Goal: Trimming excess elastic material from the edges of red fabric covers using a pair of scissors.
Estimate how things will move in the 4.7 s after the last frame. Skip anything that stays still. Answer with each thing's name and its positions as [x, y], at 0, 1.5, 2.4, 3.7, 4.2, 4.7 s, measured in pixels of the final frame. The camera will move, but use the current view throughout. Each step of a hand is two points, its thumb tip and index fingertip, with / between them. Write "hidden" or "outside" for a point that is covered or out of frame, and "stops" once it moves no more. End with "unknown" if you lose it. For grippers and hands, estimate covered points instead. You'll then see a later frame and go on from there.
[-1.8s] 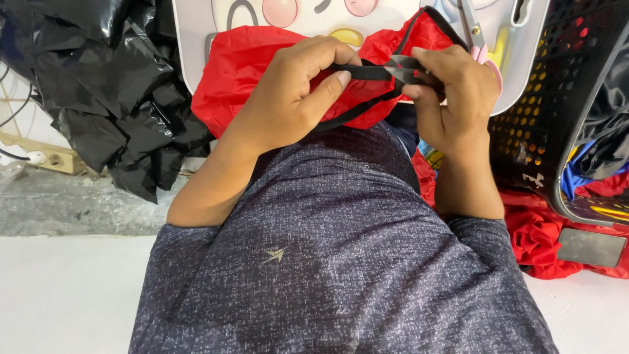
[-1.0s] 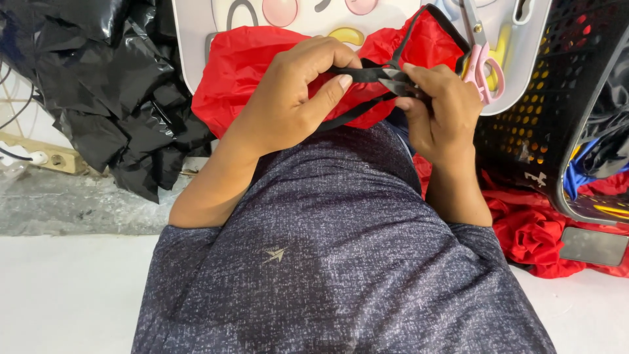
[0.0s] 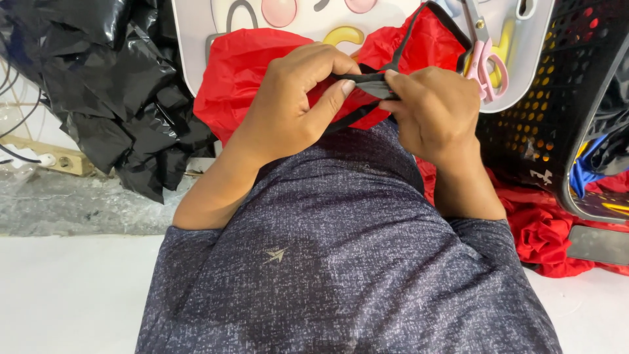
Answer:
red fabric cover with black elastic trim: [246, 71] [258, 60] [251, 67] [246, 69] stops
small black thread snips: [383, 88] [423, 63] [387, 78] [387, 80] [389, 81] [380, 79]
left hand: [347, 89]/[353, 81] [384, 84]/[370, 52] [361, 75]/[353, 55] [356, 74]/[348, 63] [354, 76]/[342, 59] [356, 80]/[346, 64]
right hand: [380, 92]/[393, 74] [388, 75]/[387, 72] [382, 86]/[395, 60] [386, 91]/[397, 66] [386, 89]/[398, 66] [377, 85]/[386, 65]

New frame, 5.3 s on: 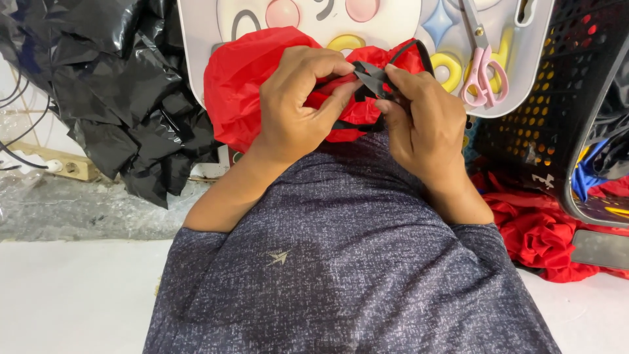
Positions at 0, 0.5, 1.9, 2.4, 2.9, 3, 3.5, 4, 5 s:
small black thread snips: [380, 83] [376, 82] [380, 81] [385, 80] [379, 79] [378, 79] [390, 82] [381, 86] [402, 77]
right hand: [380, 97]/[390, 71] [381, 94]/[387, 72] [377, 87]/[387, 67] [383, 90]/[393, 65] [379, 88]/[389, 65] [379, 86]/[389, 65] [385, 94]/[398, 67] [384, 98]/[390, 74] [392, 88]/[406, 62]

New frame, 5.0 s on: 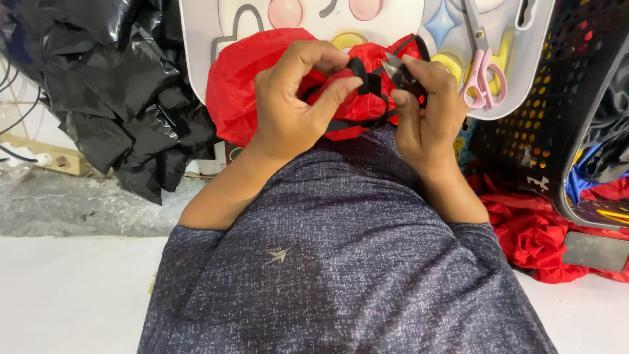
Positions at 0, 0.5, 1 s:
small black thread snips: [403, 77] [377, 85] [401, 86]
right hand: [393, 88]/[408, 61] [376, 91]/[386, 73] [392, 93]/[407, 72]

